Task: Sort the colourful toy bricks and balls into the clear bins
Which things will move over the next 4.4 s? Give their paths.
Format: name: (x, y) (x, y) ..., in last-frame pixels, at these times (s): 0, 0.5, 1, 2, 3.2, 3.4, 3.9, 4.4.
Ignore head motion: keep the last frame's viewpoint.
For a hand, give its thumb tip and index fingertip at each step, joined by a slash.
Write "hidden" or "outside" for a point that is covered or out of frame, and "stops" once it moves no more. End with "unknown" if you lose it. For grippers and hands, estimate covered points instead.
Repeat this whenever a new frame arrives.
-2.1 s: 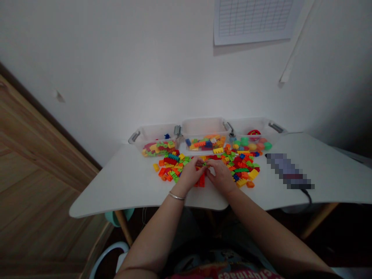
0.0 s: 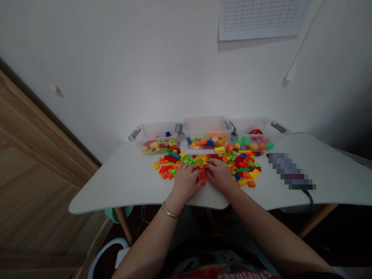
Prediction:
long orange-red brick: (203, 177) (204, 179) (204, 176) (194, 128) hidden hidden hidden hidden
long dark red brick: (199, 177) (199, 177) (199, 177) (199, 177) (196, 171) (196, 169) (196, 169) (188, 148)
left hand: (202, 178)/(202, 174) (205, 182)/(206, 176) (200, 179)/(200, 175) (191, 129)/(190, 125) (196, 174)/(193, 167) (195, 174)/(193, 167) (195, 171)/(195, 169) (188, 154)/(187, 148)

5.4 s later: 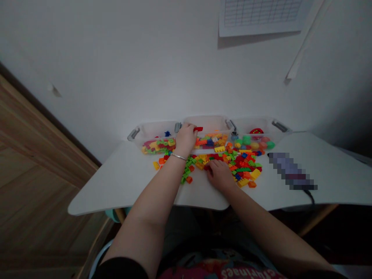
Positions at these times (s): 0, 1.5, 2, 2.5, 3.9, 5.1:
red brick: hidden (210, 166) (213, 164) (219, 156) hidden (214, 153)
left hand: (196, 130)/(197, 129) (203, 175)/(203, 163) (201, 165)/(200, 156) (198, 163)/(200, 157) stops
right hand: (210, 170)/(207, 168) (211, 169)/(207, 165) (212, 167)/(209, 163) (216, 156)/(216, 153) (216, 148)/(215, 147) (212, 155)/(210, 150)

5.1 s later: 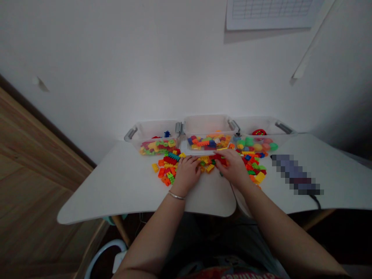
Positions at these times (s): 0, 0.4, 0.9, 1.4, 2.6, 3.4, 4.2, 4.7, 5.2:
red brick: (219, 157) (231, 122) hidden hidden hidden hidden hidden hidden hidden
yellow brick: (210, 167) (210, 167) (210, 167) (210, 167) (229, 143) hidden hidden hidden hidden
orange brick: hidden hidden hidden hidden hidden hidden hidden (212, 166) (224, 150)
right hand: (217, 159)/(214, 153) (229, 124)/(233, 126) (225, 128)/(227, 129) (211, 165)/(212, 162) (227, 147)/(235, 142) (219, 128)/(222, 124) (210, 169)/(207, 162) (211, 168)/(212, 164) (223, 151)/(225, 147)

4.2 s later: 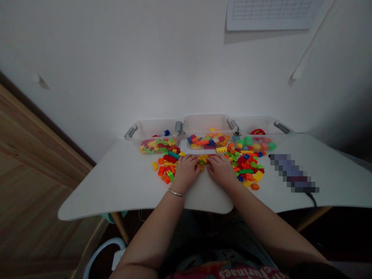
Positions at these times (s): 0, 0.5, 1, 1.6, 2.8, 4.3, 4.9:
orange brick: hidden (211, 164) (222, 148) (219, 124) hidden hidden hidden
right hand: (209, 167)/(206, 160) (210, 166)/(210, 162) (221, 149)/(223, 145) (217, 125)/(219, 123) (207, 167)/(206, 164) (216, 126)/(217, 123) (204, 164)/(200, 157)

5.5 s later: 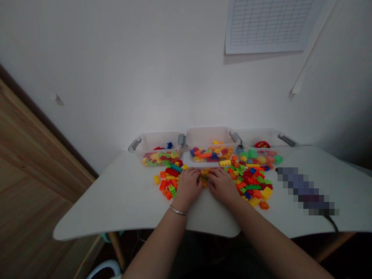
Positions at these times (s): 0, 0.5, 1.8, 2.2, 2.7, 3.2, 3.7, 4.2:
long yellow brick: (205, 171) (205, 171) (205, 171) (205, 171) (205, 171) (208, 178) (213, 173) (231, 150)
right hand: (211, 182)/(206, 177) (213, 182)/(212, 180) (218, 138)/(217, 133) (210, 181)/(204, 173) (212, 180)/(208, 173) (214, 179)/(212, 175) (216, 176)/(214, 171) (230, 153)/(234, 149)

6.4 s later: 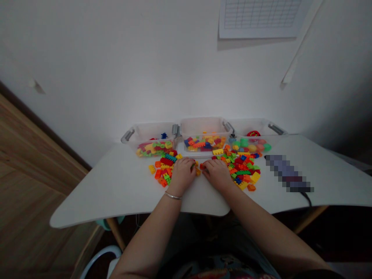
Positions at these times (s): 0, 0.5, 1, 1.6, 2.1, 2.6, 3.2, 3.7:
small orange brick: (202, 166) (203, 166) (205, 168) (213, 126) hidden hidden hidden hidden
left hand: (194, 167)/(196, 164) (194, 167)/(197, 164) (194, 167)/(196, 164) (194, 167)/(196, 164) (194, 167)/(196, 164) (194, 167)/(197, 164) (195, 164)/(197, 162) (208, 171)/(214, 165)
right hand: (203, 170)/(204, 168) (204, 168)/(203, 165) (205, 167)/(202, 164) (212, 127)/(215, 127) (217, 136)/(215, 131) (237, 167)/(243, 160) (235, 163)/(242, 156) (223, 181)/(225, 166)

